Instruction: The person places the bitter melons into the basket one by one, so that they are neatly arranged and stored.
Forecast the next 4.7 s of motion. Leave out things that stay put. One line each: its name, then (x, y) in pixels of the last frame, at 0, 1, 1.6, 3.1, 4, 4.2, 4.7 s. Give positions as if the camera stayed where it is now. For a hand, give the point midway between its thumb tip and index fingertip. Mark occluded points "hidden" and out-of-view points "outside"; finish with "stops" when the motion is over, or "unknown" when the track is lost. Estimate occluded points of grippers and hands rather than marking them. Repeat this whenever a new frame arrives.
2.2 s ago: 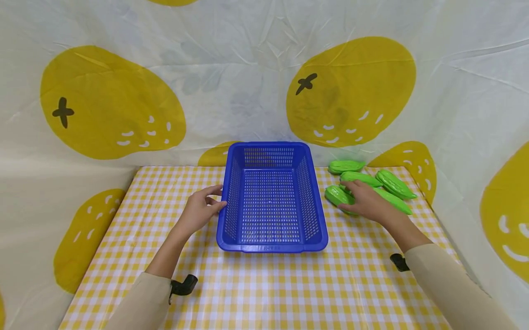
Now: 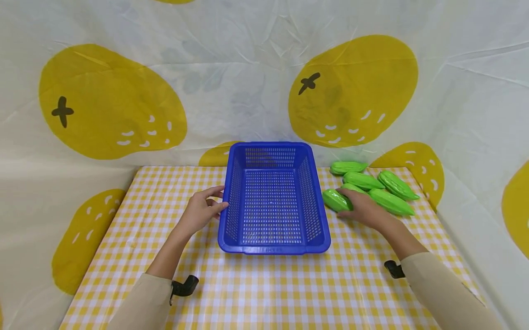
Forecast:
green bitter melon: (339, 202) (344, 176) (322, 168) (273, 195) (261, 221) (260, 225) (259, 232)
right hand: (343, 202) (348, 175) (327, 167) (278, 197) (263, 223) (262, 227) (263, 234)

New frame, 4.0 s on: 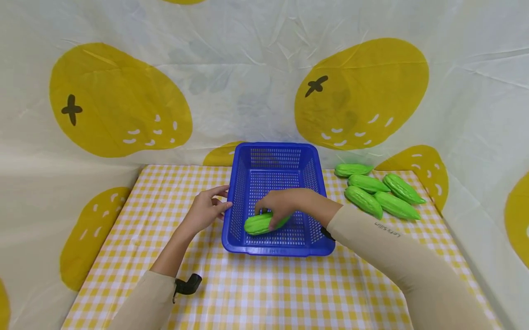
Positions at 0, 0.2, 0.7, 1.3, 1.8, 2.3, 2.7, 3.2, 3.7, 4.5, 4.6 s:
green bitter melon: (265, 223) (264, 227) (264, 233) (263, 238) stops
right hand: (267, 225) (267, 228) (267, 236) (266, 241) (264, 239) (264, 240) (264, 241) (264, 228) (280, 208) (329, 184) (338, 184)

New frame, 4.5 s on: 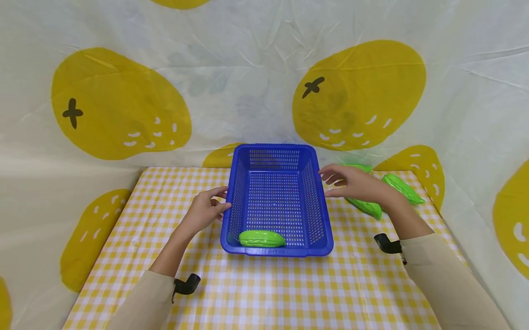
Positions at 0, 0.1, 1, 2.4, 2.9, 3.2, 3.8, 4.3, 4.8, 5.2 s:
green bitter melon: (365, 205) (365, 205) (361, 200) (358, 206) (356, 204) (355, 204) (356, 200) (353, 189) (342, 173) (328, 169)
right hand: (327, 184) (336, 184) (362, 193) (359, 200) (356, 203) (356, 202) (356, 198) (354, 186) (344, 171) (329, 167)

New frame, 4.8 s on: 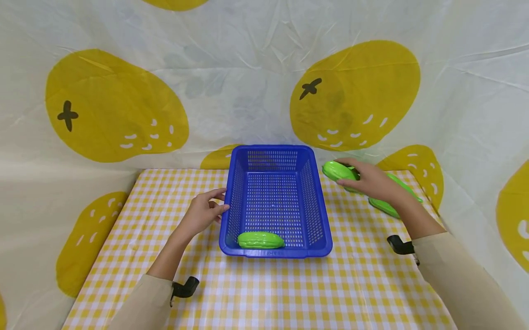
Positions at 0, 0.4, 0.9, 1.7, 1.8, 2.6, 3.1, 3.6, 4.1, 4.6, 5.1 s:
green bitter melon: (341, 173) (326, 169) (313, 168) (286, 177) (284, 179) (265, 200) (263, 213) (262, 220) stops
right hand: (342, 171) (327, 167) (314, 167) (286, 176) (282, 178) (263, 199) (260, 211) (260, 218) (260, 221) stops

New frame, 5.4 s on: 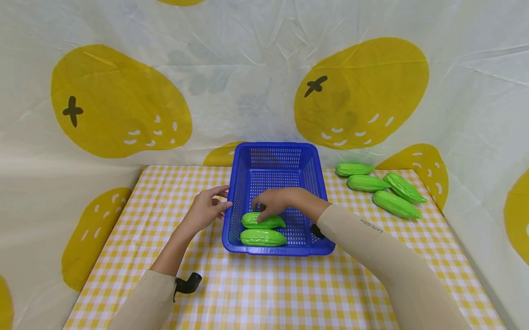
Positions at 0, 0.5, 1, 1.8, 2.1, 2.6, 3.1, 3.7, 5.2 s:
green bitter melon: (397, 204) (397, 204) (397, 204) (397, 204) (397, 204) (392, 203) (391, 201) (390, 200) (365, 181)
right hand: (260, 218) (271, 196) (298, 177) (357, 174) (376, 179) (391, 191) (394, 200) (395, 201) (371, 180)

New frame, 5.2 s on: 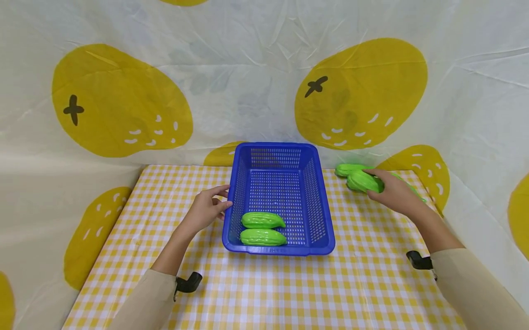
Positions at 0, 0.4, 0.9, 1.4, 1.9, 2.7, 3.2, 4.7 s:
green bitter melon: (365, 182) (347, 173) (323, 163) (303, 164) (284, 172) (270, 188) (267, 196) (264, 203)
right hand: (371, 181) (352, 171) (328, 162) (306, 164) (286, 172) (270, 189) (266, 197) (264, 204)

